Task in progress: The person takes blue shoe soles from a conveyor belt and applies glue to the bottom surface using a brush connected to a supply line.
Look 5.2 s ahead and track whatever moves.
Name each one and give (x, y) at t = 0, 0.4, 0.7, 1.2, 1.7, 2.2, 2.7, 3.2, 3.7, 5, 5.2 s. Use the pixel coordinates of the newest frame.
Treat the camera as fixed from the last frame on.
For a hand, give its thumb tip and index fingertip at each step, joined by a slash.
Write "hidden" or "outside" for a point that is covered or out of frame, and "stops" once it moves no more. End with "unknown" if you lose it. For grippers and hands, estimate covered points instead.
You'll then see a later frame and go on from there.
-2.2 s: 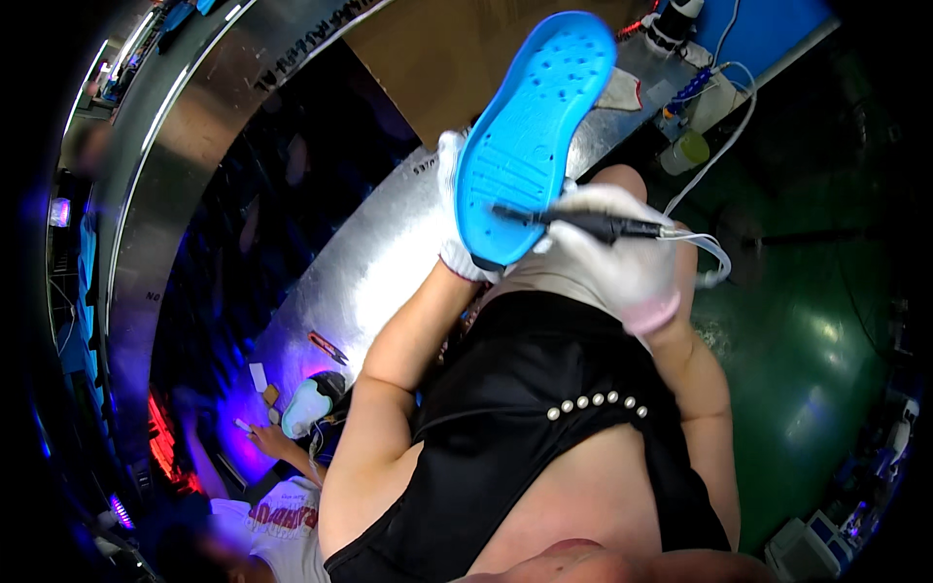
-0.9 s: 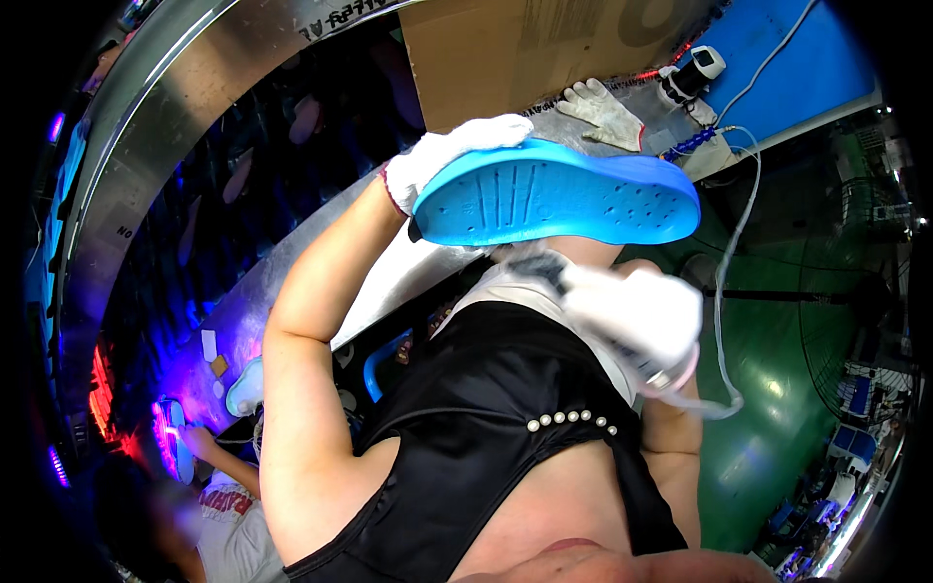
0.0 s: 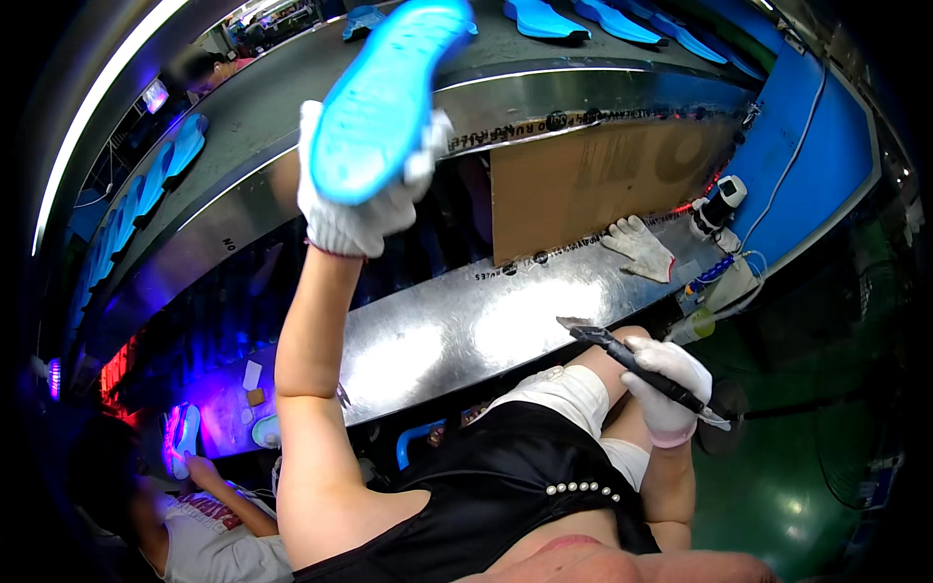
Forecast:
black glue brush with supply tube: (636, 364) (623, 360) (603, 355) (619, 369) (594, 358) (648, 322) (669, 330) (626, 305) (578, 354) (591, 378) (594, 399)
blue shoe sole: (386, 95) (366, 52) stops
blue shoe sole: (187, 146) (187, 146) (187, 146) (187, 146) (183, 143) (247, 176) (539, 314) (561, 305) (583, 286) (603, 322) (600, 327)
left hand: (317, 111)/(435, 109) (227, 114)/(263, 85) (319, 54)/(331, 35) (506, 39)/(459, 20) (152, 185)/(152, 172) (288, 227)/(270, 222) (511, 339)/(515, 334) (528, 301)/(578, 318) (553, 315)/(584, 320) (566, 278)/(587, 296) (552, 298)/(576, 283)
right hand: (612, 379)/(630, 364) (607, 370)/(623, 351) (591, 364)/(605, 345) (600, 377)/(615, 358) (579, 369)/(587, 350) (644, 325)/(650, 315) (668, 326)/(669, 320) (614, 301)/(616, 305) (575, 335)/(582, 329) (575, 391)/(575, 375) (587, 397)/(584, 378)

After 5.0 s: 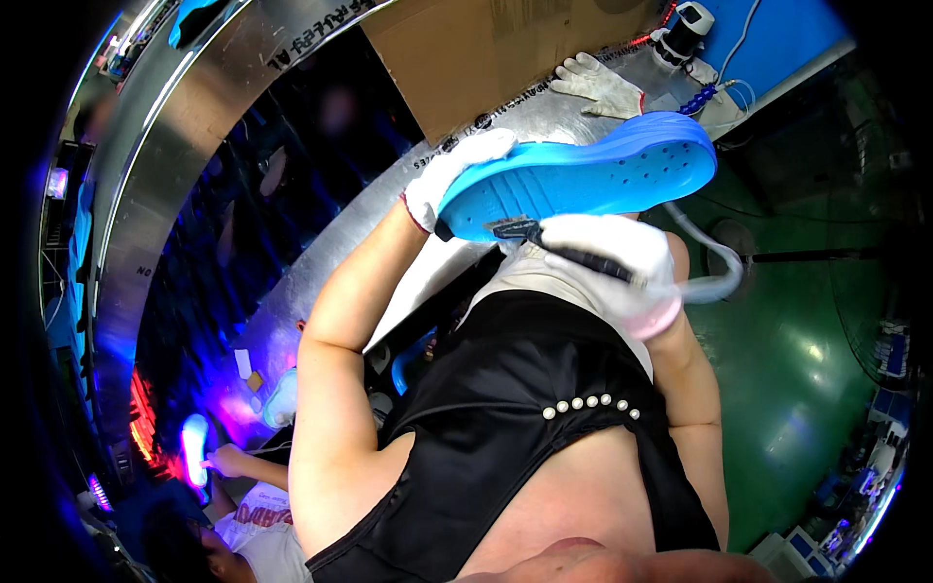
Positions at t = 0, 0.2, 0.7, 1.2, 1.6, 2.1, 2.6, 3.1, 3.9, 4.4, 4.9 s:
black glue brush with supply tube: (571, 254) (582, 280) (615, 270) (632, 230) (638, 243) (582, 204) (625, 173) (658, 166) (567, 228) (623, 166) (545, 270)
blue shoe sole: (577, 179) (574, 185) (561, 170) (547, 127) (422, 105) outside stops
blue shoe sole: hidden hidden hidden hidden (77, 215) (77, 215) (103, 168) (496, 195) (515, 147) (554, 162) (524, 144)
left hand: (511, 137)/(547, 152) (500, 164)/(528, 140) (491, 189)/(505, 129) (461, 114)/(549, 128) (293, 167)/(433, 102) (109, 99)/(107, 102) (126, 175)/(118, 178) (499, 264)/(486, 250) (458, 164)/(525, 143) (513, 188)/(567, 176) (450, 147)/(549, 145)
right hand: (556, 274)/(550, 255) (572, 279)/(562, 256) (613, 257)/(602, 237) (611, 235)/(612, 213) (604, 250)/(621, 226) (580, 214)/(586, 188) (605, 172)/(611, 161) (660, 163)/(657, 153) (539, 208)/(547, 196) (573, 191)/(581, 174) (535, 264)/(542, 239)

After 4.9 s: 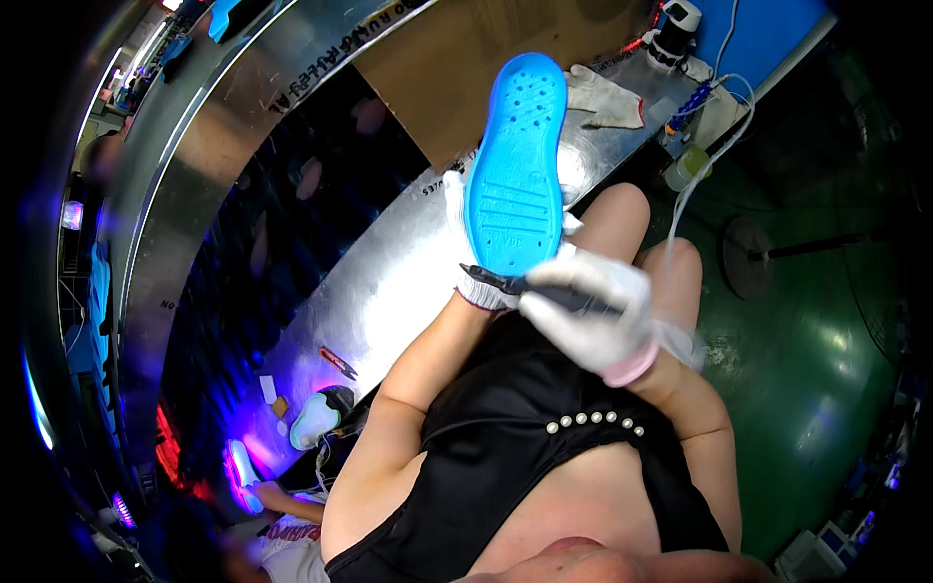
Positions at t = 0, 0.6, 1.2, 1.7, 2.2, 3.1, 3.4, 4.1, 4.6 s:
black glue brush with supply tube: (547, 293) (555, 319) (586, 288) (609, 271) (543, 299) (590, 331) (560, 247) (606, 239) (598, 232)
blue shoe sole: (518, 168) (572, 208) (550, 217) (533, 199) (558, 187) (515, 173) (540, 163) (189, 66) (189, 66)
left hand: (448, 175)/(545, 165) (516, 153)/(563, 171) (493, 207)/(522, 171) (464, 183)/(490, 149) (478, 167)/(511, 137) (426, 120)/(512, 159) (445, 155)/(546, 139) outside (120, 168)/(108, 154)
right hand: (536, 287)/(541, 263) (549, 316)/(540, 298) (571, 308)/(557, 288) (599, 296)/(582, 279) (540, 313)/(522, 301) (590, 329)/(576, 321) (552, 253)/(544, 241) (591, 255)/(605, 230) (593, 249)/(597, 220)

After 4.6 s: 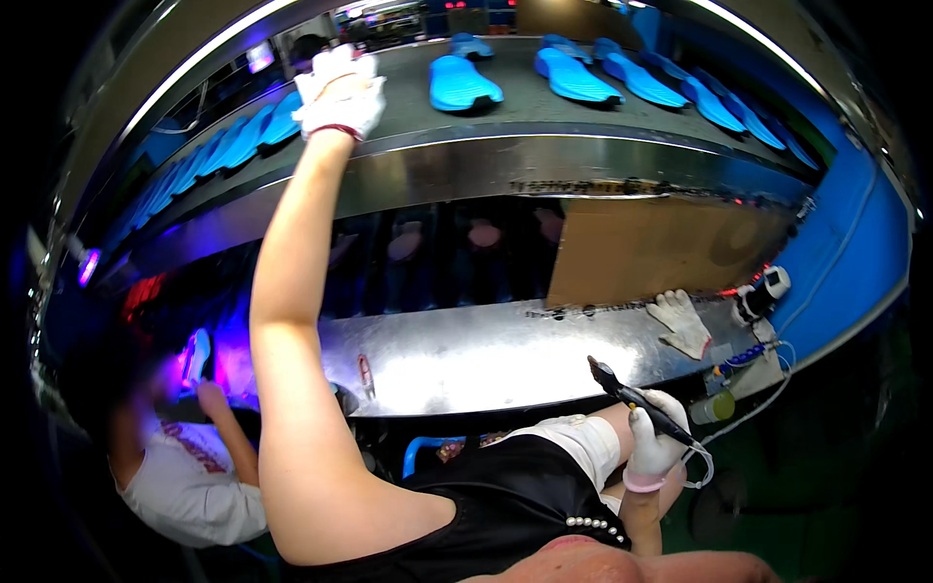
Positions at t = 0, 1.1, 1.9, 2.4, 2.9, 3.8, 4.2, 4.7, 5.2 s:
black glue brush with supply tube: (641, 404) (685, 387) (616, 405) (645, 384) (641, 392) (606, 431) (628, 426) (648, 420) (685, 413)
blue shoe sole: (287, 117) (572, 361) (601, 331) (625, 349) (616, 333) (636, 376) (632, 357) (626, 347) (623, 333)
left hand: (369, 83)/(367, 62) (529, 392)/(525, 369) (564, 330)/(608, 344) (598, 358)/(627, 368) (567, 321)/(623, 339) (634, 331)/(644, 351) (591, 353)/(627, 321) (619, 288)/(625, 301) (610, 274)/(607, 299)
right hand: (631, 413)/(646, 395) (685, 385)/(686, 381) (604, 388)/(615, 381) (634, 379)/(648, 367) (620, 389)/(634, 378) (598, 437)/(601, 414) (628, 430)/(628, 402) (643, 421)/(645, 404) (669, 416)/(677, 402)

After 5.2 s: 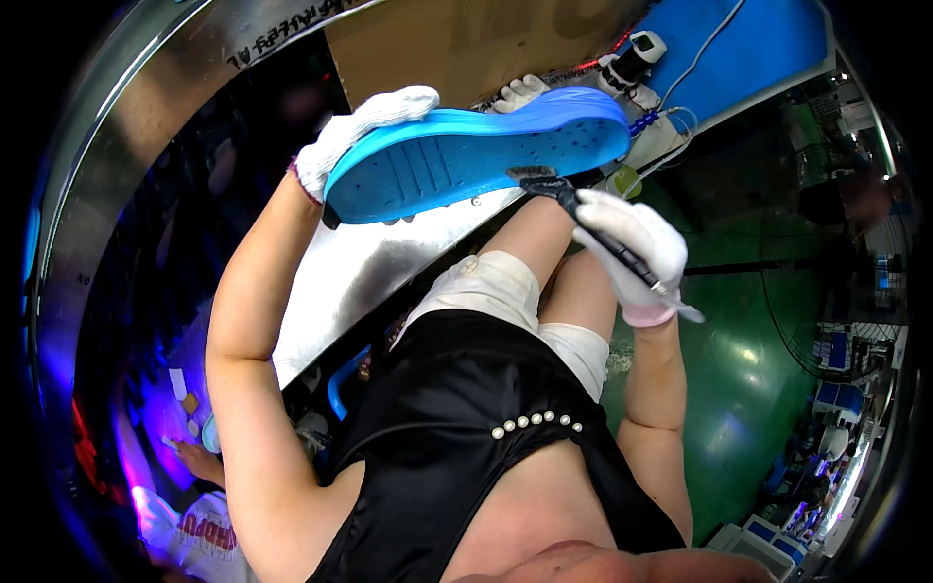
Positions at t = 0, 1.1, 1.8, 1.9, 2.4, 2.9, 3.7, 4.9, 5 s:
black glue brush with supply tube: (601, 233) (546, 250) (552, 198) (553, 194) (553, 195) (487, 232) (518, 229) (480, 312) (509, 291)
blue shoe sole: (474, 156) outside stops
blue shoe sole: hidden hidden (123, 151) (250, 149) (399, 201) (441, 179) (457, 184) (497, 214) (493, 212)
right hand: (580, 241)/(584, 224) (525, 267)/(532, 241) (529, 200)/(532, 184) (538, 200)/(543, 184) (545, 201)/(542, 193) (477, 222)/(486, 213) (485, 252)/(487, 235) (481, 308)/(466, 292) (494, 293)/(479, 272)

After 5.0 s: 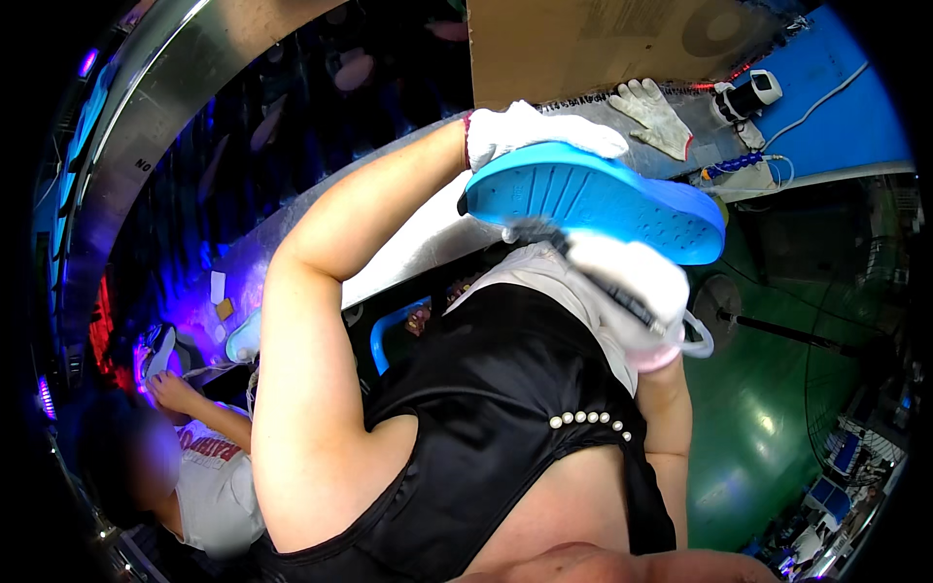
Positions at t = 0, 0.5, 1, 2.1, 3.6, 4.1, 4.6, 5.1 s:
black glue brush with supply tube: (598, 284) (612, 289) (633, 287) (640, 250) (667, 198) (618, 172) (729, 239) (707, 299)
blue shoe sole: (595, 201) (578, 176) (560, 155) outside stops
blue shoe sole: hidden hidden hidden hidden (530, 164) (583, 135) (670, 189) (715, 220)
left hand: (576, 150)/(615, 146) (560, 128)/(601, 123) (534, 90)/(567, 87) unknown
right hand: (581, 282)/(575, 256) (595, 289)/(586, 268) (620, 283)/(621, 267) (626, 256)/(636, 233) (671, 198)/(669, 192) (607, 163)/(615, 161) (705, 224)/(725, 219) (702, 294)/(719, 283)

